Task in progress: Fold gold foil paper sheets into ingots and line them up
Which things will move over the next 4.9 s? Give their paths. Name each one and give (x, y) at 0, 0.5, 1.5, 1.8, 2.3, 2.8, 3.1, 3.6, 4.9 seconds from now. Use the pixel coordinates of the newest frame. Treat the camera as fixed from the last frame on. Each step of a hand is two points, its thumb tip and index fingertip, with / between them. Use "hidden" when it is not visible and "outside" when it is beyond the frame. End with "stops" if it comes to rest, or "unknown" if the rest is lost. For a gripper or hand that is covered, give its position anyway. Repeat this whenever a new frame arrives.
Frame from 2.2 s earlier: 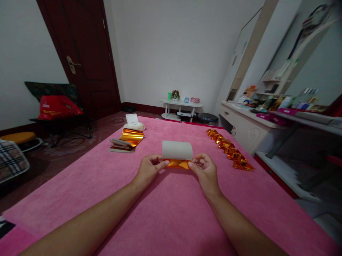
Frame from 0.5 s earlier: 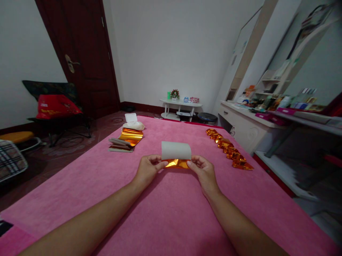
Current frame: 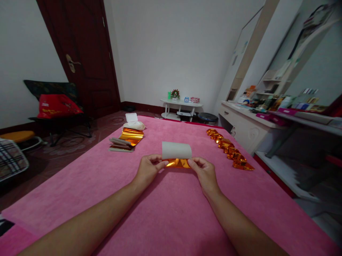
gold foil paper sheet: (177, 155) (177, 156) (177, 162) (177, 163) (179, 161) (173, 163) (172, 162) (176, 159) (169, 153)
left hand: (170, 163)/(168, 162) (170, 163)/(167, 163) (173, 173)/(178, 173) (177, 175)/(182, 174) (178, 178)/(185, 170) (167, 181)/(181, 178) (160, 177)/(170, 179) (177, 174)/(176, 172) (171, 155)/(174, 153)
right hand: (189, 160)/(188, 161) (188, 161)/(187, 162) (187, 169)/(186, 170) (189, 169)/(189, 167) (159, 178)/(166, 155) (180, 171)/(177, 163) (183, 179)/(173, 173) (182, 172)/(175, 175) (186, 164)/(186, 152)

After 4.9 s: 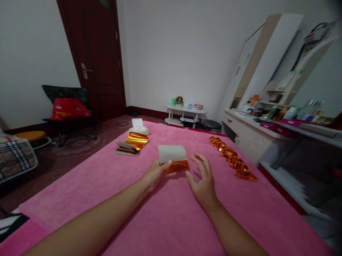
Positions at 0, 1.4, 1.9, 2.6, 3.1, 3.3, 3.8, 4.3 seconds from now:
gold foil paper sheet: (173, 159) (184, 161) stops
left hand: (175, 160)/(178, 159) (177, 169)/(177, 159) stops
right hand: (189, 170)/(190, 158) (195, 166)/(199, 160) (193, 165)/(191, 166) (195, 166)/(198, 164) (195, 167)/(196, 163) (195, 166)/(196, 163) (196, 165)/(197, 167) (195, 166)/(197, 168)

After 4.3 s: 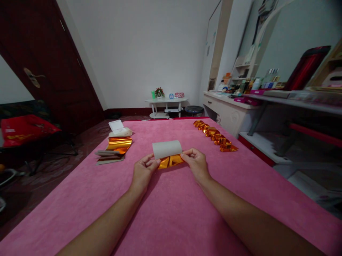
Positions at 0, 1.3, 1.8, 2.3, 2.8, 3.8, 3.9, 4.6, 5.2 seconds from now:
gold foil paper sheet: (168, 154) (169, 161) (170, 159) (169, 160) (169, 160) (173, 159) (172, 159) (168, 161) (166, 159)
left hand: (163, 160)/(158, 153) (161, 165)/(166, 165) (171, 169)/(175, 167) (165, 171)/(169, 171) (167, 169)/(165, 167) (180, 163)/(167, 162) (177, 164)/(166, 164) (153, 159)/(155, 157) (158, 160)/(151, 146)
right hand: (181, 154)/(183, 155) (182, 163)/(176, 160) (181, 163)/(177, 163) (182, 164)/(180, 166) (174, 164)/(180, 164) (184, 166)/(181, 165) (185, 166)/(181, 165) (182, 159)/(181, 162) (173, 163)/(175, 153)

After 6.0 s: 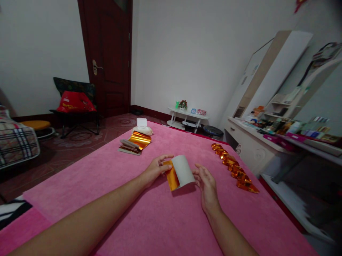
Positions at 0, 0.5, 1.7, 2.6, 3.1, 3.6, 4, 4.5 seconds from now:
gold foil paper sheet: (180, 173) (180, 174) (186, 168) (184, 172) (187, 172) (184, 168) (185, 166) (179, 176)
left hand: (174, 166)/(174, 156) (175, 167)/(174, 157) (176, 165)/(176, 172) (169, 158)/(175, 169) (178, 178)/(179, 169) (171, 171)/(177, 163) (175, 164)/(175, 162) (178, 170)/(172, 155)
right hand: (200, 168)/(196, 165) (198, 168)/(193, 165) (187, 173)/(185, 172) (195, 170)/(190, 178) (199, 169)/(193, 168) (201, 172)/(207, 160) (195, 170)/(193, 178) (189, 172)/(190, 165)

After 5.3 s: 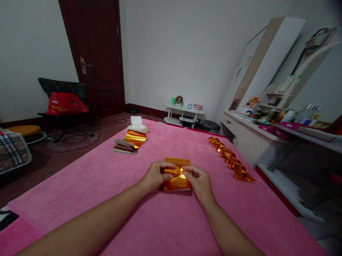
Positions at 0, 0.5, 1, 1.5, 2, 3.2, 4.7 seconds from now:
left hand: (174, 177)/(177, 168) (176, 179)/(178, 169) (174, 173)/(173, 168) (169, 173)/(170, 173) (168, 169)/(165, 170) (172, 169)/(173, 165) (172, 168)/(171, 162)
right hand: (184, 171)/(182, 169) (181, 174)/(179, 169) (183, 174)/(181, 168) (185, 177)/(181, 172) (186, 172)/(183, 175) (184, 173)/(183, 166) (189, 167)/(191, 163)

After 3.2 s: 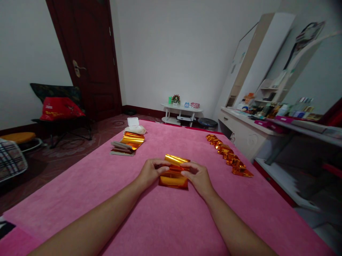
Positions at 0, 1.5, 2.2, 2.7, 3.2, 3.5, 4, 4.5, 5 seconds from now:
gold foil paper sheet: (175, 172) (176, 170) (175, 171) (177, 173) (177, 174) (177, 174) (176, 181) (176, 183) (176, 185)
right hand: (182, 172)/(181, 165) (187, 166)/(189, 161) (187, 166)/(188, 159) (187, 166)/(188, 159) (188, 166)/(188, 161) (188, 166)/(189, 164) (180, 170)/(179, 172) stops

